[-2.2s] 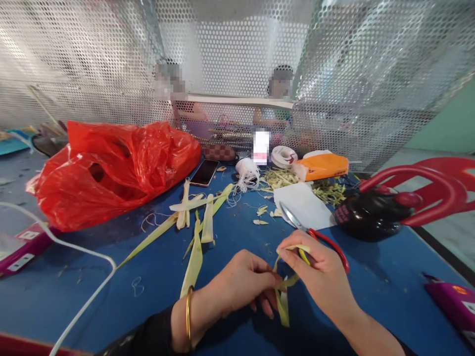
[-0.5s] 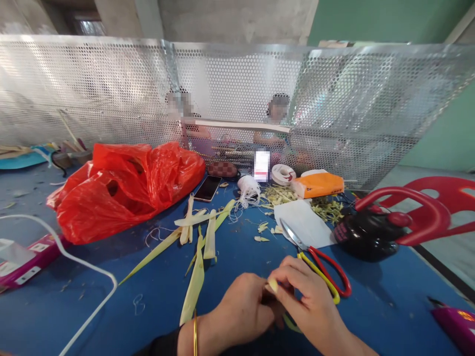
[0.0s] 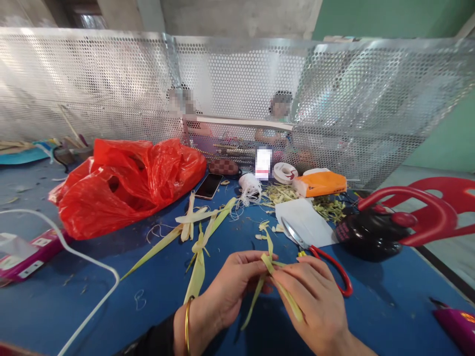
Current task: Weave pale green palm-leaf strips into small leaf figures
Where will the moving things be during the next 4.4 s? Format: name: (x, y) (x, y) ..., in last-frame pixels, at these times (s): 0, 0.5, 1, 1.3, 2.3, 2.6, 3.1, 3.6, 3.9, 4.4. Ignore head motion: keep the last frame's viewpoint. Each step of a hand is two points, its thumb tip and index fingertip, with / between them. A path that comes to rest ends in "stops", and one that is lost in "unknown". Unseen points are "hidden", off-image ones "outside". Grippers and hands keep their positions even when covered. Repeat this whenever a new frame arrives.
pale green woven palm-leaf strips: (267, 261) (264, 258) (261, 258) (262, 258) (273, 265) (267, 258) (257, 255) (273, 266) (275, 266) (267, 260)
left hand: (275, 264)/(280, 259) (271, 254)/(279, 257) (273, 256)/(275, 261) (274, 261)/(280, 263) (282, 269)/(284, 270) (276, 259)/(277, 258) (265, 251)/(265, 251) (280, 276)/(285, 281) (284, 272)/(286, 284) (277, 263)/(277, 270)
right hand: (284, 275)/(269, 274) (284, 276)/(267, 274) (262, 307)/(248, 294) (263, 292)/(250, 287) (281, 259)/(280, 263) (278, 259)/(277, 263) (278, 270)/(268, 270) (288, 266)/(279, 269) (285, 265)/(281, 268) (281, 264)/(277, 264)

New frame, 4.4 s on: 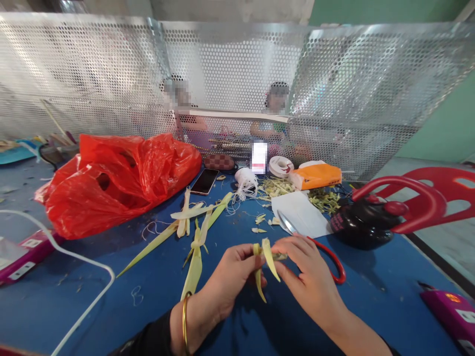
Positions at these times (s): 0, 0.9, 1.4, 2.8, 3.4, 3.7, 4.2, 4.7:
pale green woven palm-leaf strips: (263, 252) (267, 263) (267, 259) (265, 252) (265, 253) (266, 255) (266, 255) (268, 258)
left hand: (272, 254)/(272, 262) (279, 271)/(277, 272) (276, 260)/(274, 265) (274, 254)/(271, 257) (273, 255)/(271, 258) (273, 258)/(272, 260) (274, 258)/(273, 260) (276, 264)/(278, 266)
right hand: (276, 256)/(272, 256) (275, 255)/(276, 267) (273, 249)/(277, 267) (279, 256)/(283, 269) (280, 257)/(286, 271) (280, 257)/(284, 271) (280, 257)/(284, 271) (276, 251)/(276, 260)

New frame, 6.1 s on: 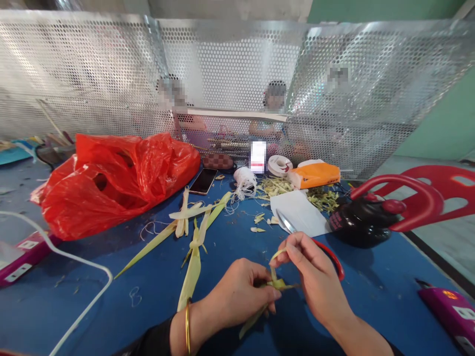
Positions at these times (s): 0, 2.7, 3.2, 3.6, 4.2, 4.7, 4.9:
pale green woven palm-leaf strips: (277, 284) (273, 266) (272, 265) (271, 264) (265, 254) stops
left hand: (278, 294)/(276, 305) (279, 269)/(274, 285) (279, 271)/(274, 283) (279, 268)/(273, 281) (272, 257)/(271, 273) (273, 260)/(267, 276) (279, 260)/(271, 274)

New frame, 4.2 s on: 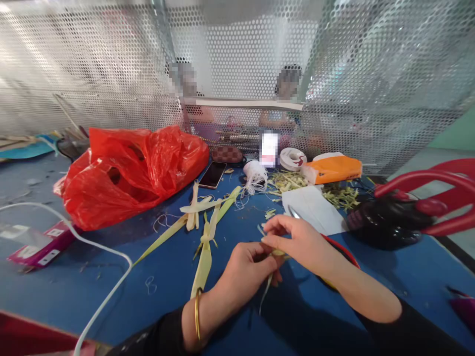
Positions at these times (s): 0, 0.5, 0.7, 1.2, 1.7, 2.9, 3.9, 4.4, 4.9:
pale green woven palm-leaf strips: (278, 252) (277, 256) (275, 253) (245, 224) (253, 230) (256, 233) (253, 230) (266, 253) (272, 256)
left hand: (286, 256)/(284, 272) (286, 259)/(280, 275) (294, 260)/(284, 273) (255, 223)/(259, 225) (262, 228)/(266, 239) (267, 235)/(266, 234) (262, 231)/(262, 234) (278, 244)/(278, 255) (282, 249)/(283, 263)
right hand: (266, 236)/(266, 233) (263, 235)/(266, 243) (262, 234)/(262, 242) (276, 237)/(274, 244) (249, 260)/(251, 273) (271, 250)/(280, 272) (269, 235)/(277, 254) (270, 232)/(276, 246) (281, 228)/(300, 250)

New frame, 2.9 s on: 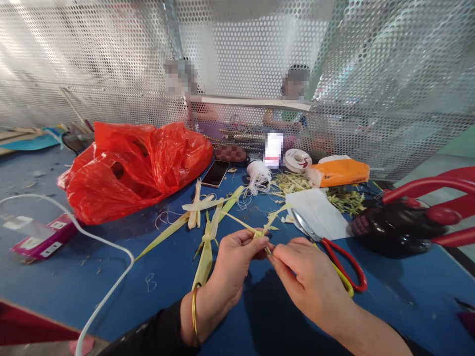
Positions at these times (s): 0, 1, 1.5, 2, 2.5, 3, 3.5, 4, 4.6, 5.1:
pale green woven palm-leaf strips: (259, 234) (256, 231) (269, 255) (275, 259) (279, 263) (274, 247) (264, 230) stops
left hand: (271, 237)/(269, 236) (266, 233)/(265, 235) (281, 247)/(281, 258) (285, 253)/(286, 266) (294, 270)/(291, 285) (279, 244)/(283, 252) (271, 235)/(276, 230) (272, 237)/(276, 230) (268, 237)/(270, 229) (267, 235)/(269, 229)
right hand: (274, 253)/(283, 275) (272, 237)/(280, 257) (274, 234)/(279, 249) (286, 231)/(305, 254) (273, 245)/(279, 256) (285, 233)/(280, 235) (265, 253)/(259, 259) (264, 253)/(264, 266) (265, 257)/(271, 272) (274, 253)/(279, 260)

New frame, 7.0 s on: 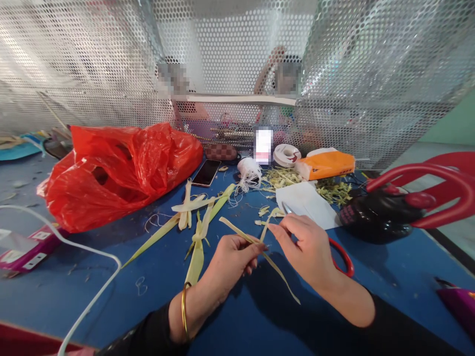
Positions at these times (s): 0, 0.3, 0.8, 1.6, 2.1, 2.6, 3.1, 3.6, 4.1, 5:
pale green woven palm-leaf strips: (260, 244) (261, 252) (266, 260) (254, 227) (251, 227) (252, 232) (252, 233) (263, 246) (267, 262) (254, 232)
left hand: (268, 244)/(266, 256) (266, 263)/(268, 273) (268, 272)/(271, 281) (258, 231)/(264, 229) (256, 232)/(258, 227) (260, 232)/(258, 233) (260, 232)/(256, 237) (268, 240)/(268, 254) (277, 272)/(276, 283) (259, 238)/(259, 231)
right hand: (268, 225)/(277, 240) (256, 243)/(257, 249) (263, 242)/(265, 251) (253, 249)/(251, 256) (254, 254)/(257, 265) (265, 237)/(269, 253) (267, 238)/(274, 257) (271, 227)/(268, 228) (261, 242)/(264, 255) (254, 273)/(248, 277)

